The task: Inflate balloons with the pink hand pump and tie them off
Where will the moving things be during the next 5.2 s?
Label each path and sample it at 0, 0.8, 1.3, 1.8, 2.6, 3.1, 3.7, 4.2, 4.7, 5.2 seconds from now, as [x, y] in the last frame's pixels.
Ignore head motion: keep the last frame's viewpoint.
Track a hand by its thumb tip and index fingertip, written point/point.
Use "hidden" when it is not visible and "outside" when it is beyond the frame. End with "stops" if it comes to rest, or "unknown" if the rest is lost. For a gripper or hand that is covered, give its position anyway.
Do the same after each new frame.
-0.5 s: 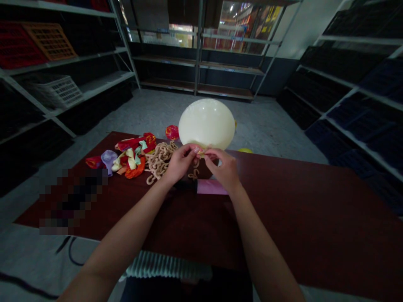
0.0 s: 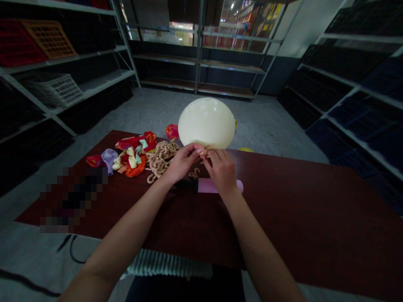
cream inflated balloon: [207, 124] [208, 125] [201, 124] [208, 119] [198, 128] [194, 132] [194, 130] [197, 132] [202, 133] [206, 133]
left hand: [204, 148]/[202, 153] [206, 149]/[204, 155] [201, 152]/[205, 152] [204, 152]/[192, 147] [211, 165]/[213, 147] [194, 144]/[199, 156] [202, 157]/[204, 154] [194, 148]/[191, 145] [199, 146]/[193, 148] [204, 147]/[197, 149]
right hand: [204, 155]/[202, 157] [208, 157]/[205, 163] [211, 153]/[208, 157] [204, 157]/[197, 152] [208, 155]/[201, 160] [209, 151]/[205, 150] [209, 152]/[209, 143] [203, 158]/[202, 159] [203, 152]/[198, 151] [196, 162]/[194, 153]

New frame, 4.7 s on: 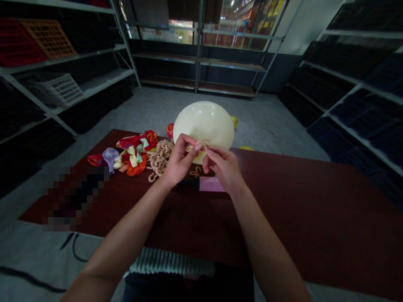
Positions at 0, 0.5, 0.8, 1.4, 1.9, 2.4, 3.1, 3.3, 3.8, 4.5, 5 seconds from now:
cream inflated balloon: [203, 131] [207, 131] [212, 131] [211, 134] [203, 132] [195, 130] [199, 128] [200, 123] [204, 126] [207, 126] [195, 125]
tan elastic band: [203, 145] [204, 148] [205, 148] [205, 152] [198, 149] [211, 152] hidden hidden hidden hidden hidden
left hand: [200, 145]/[195, 146] [206, 146]/[198, 148] [206, 147]/[199, 148] [210, 154]/[201, 155] [200, 144]/[190, 142] [203, 149]/[194, 149] [210, 152]/[212, 146] [211, 152]/[211, 153] [205, 148]/[207, 142] [203, 153]/[207, 147] [201, 151]/[206, 153]
right hand: [204, 150]/[199, 149] [197, 161]/[195, 151] [201, 154]/[199, 159] [198, 152]/[196, 157] [196, 153]/[197, 155] [201, 150]/[200, 154] [212, 150]/[210, 150] [211, 152]/[210, 151] [210, 151]/[209, 150] stops

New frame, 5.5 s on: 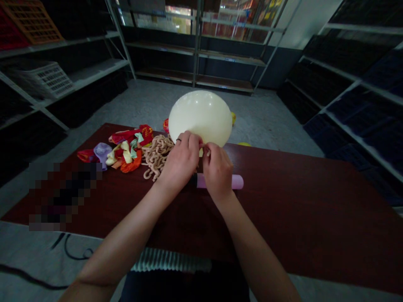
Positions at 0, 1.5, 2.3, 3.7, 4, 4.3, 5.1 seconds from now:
cream inflated balloon: [200, 120] [214, 125] [211, 122] [213, 121] [221, 125] [214, 125] [198, 122]
left hand: [198, 144]/[200, 146] [196, 141]/[196, 146] [205, 145]/[209, 142] [200, 145]/[202, 148] [200, 145]/[202, 149] [203, 146]/[205, 148] [211, 148]/[209, 147]
right hand: [205, 149]/[201, 148] [201, 149]/[196, 144] [207, 146]/[205, 146] [210, 150]/[202, 149] [210, 150]/[201, 146] [208, 149]/[205, 148] [209, 144]/[210, 152]

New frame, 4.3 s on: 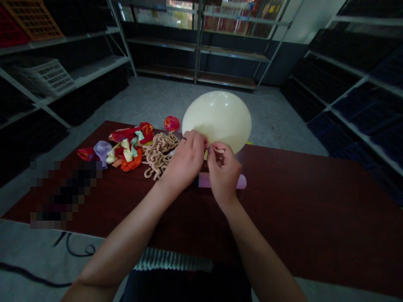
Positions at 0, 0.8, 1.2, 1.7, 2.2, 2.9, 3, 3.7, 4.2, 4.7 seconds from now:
cream inflated balloon: [217, 122] [205, 119] [211, 112] [226, 117] [227, 122] [222, 118] [221, 114] [221, 108] [210, 116] [211, 110]
tan elastic band: hidden hidden hidden [202, 145] [199, 146] [196, 146] [194, 146] [207, 147] [205, 143] [203, 142]
left hand: [204, 145]/[207, 147] [213, 147]/[212, 145] [213, 144]/[207, 148] [202, 131]/[196, 140] [192, 130]/[192, 139] [189, 131]/[180, 129] [186, 130]/[178, 130] [204, 142]/[204, 141] [198, 134]/[192, 133] [198, 134]/[188, 135]
right hand: [210, 148]/[207, 147] [211, 143]/[212, 151] [209, 144]/[209, 149] [205, 148]/[203, 155] [205, 152]/[201, 158] [204, 155]/[200, 161] [203, 156]/[199, 162] [210, 149]/[206, 150] [212, 148]/[209, 150] [212, 147]/[210, 149]

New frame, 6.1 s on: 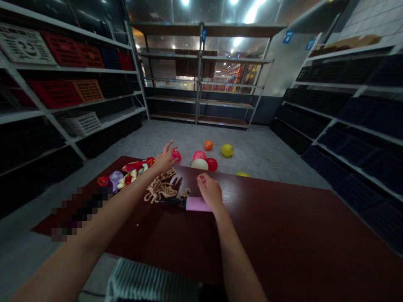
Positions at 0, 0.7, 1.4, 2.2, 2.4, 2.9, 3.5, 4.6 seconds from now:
pink hand pump: [196, 204] [189, 202] [192, 219] [196, 213] [200, 209] [203, 212] [189, 229] [190, 229]
orange printed balloon: hidden hidden [171, 206] [170, 196] [176, 196] [187, 191] [155, 173] [161, 176]
left hand: [176, 159]/[178, 148] [142, 189]/[141, 189] [178, 191]/[179, 195] [166, 195]/[169, 187] [167, 194]/[169, 190] [185, 180]/[196, 195] [161, 172]/[161, 171] [175, 177]/[173, 178]

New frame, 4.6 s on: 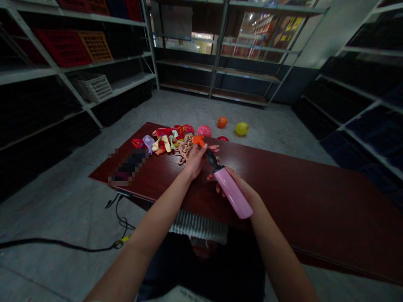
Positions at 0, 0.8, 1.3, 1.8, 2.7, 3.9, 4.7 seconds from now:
pink hand pump: [230, 188] [229, 184] [229, 186] [217, 181] [222, 153] [232, 151] [221, 152]
orange printed balloon: [198, 141] [208, 140] [207, 143] [196, 136] [148, 108] [205, 106] [150, 67]
left hand: [210, 143]/[205, 145] [211, 139]/[216, 147] [215, 144]/[221, 149] [207, 122]/[207, 142] [164, 103]/[171, 117] [219, 106]/[221, 127] [169, 69]/[181, 98]
right hand: [223, 166]/[211, 176] [224, 164]/[212, 170] [224, 164]/[212, 173] [217, 179]/[210, 176] [227, 164]/[225, 149] [229, 160]/[234, 150] [220, 163]/[223, 152]

